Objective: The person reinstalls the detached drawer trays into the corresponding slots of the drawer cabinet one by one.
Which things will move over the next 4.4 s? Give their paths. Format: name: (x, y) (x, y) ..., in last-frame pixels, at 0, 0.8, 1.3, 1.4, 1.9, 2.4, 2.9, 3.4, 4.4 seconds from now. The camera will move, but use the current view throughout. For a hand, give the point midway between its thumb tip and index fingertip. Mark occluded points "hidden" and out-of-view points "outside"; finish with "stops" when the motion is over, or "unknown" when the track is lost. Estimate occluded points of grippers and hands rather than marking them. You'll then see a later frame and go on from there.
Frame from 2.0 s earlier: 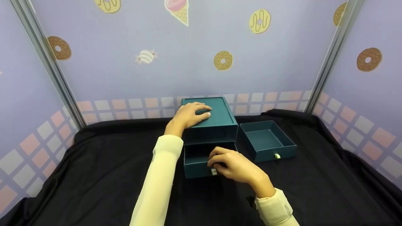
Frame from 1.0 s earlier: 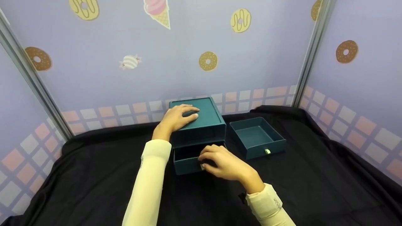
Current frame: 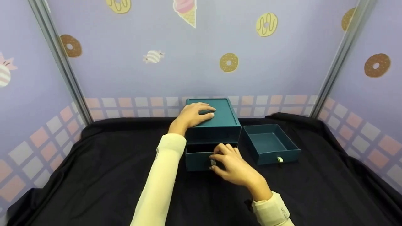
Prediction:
teal drawer tray: (206, 157) (205, 157) (206, 157) (206, 156) (207, 151) (208, 150) stops
right hand: (209, 161) (208, 160) (208, 162) (208, 162) (209, 163) (209, 164) (213, 161) (225, 148) (269, 145)

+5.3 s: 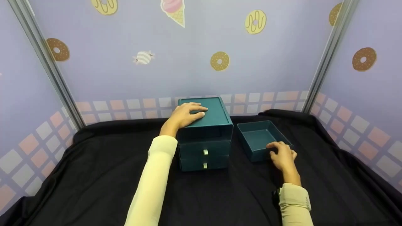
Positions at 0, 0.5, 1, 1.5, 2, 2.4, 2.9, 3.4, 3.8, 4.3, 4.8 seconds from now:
teal drawer tray: (263, 140) (264, 140) (264, 141) (262, 141) (261, 141) (261, 138) (261, 135) (260, 135) (259, 149) (265, 159) (259, 162)
right hand: (266, 147) (263, 147) (261, 148) (261, 146) (260, 148) (259, 147) (260, 145) (259, 147) (259, 159) (259, 172) (254, 179)

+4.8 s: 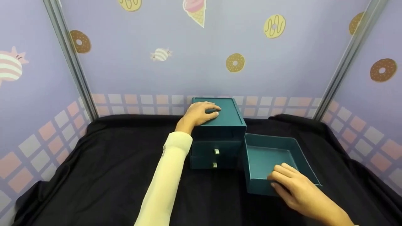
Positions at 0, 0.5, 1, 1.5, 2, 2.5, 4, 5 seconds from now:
teal drawer tray: (278, 164) (267, 163) (245, 161) (226, 160) (225, 156) (225, 152) (220, 140) (218, 137)
right hand: (266, 182) (257, 185) (236, 180) (214, 180) (211, 176) (211, 168) (208, 141) (208, 140)

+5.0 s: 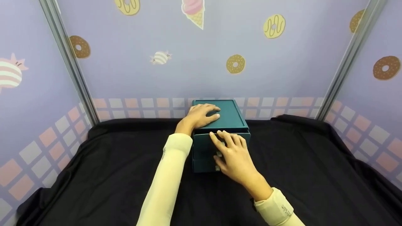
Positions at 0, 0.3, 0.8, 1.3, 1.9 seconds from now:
right hand: (210, 143) (208, 143) (208, 144) (210, 151) unknown

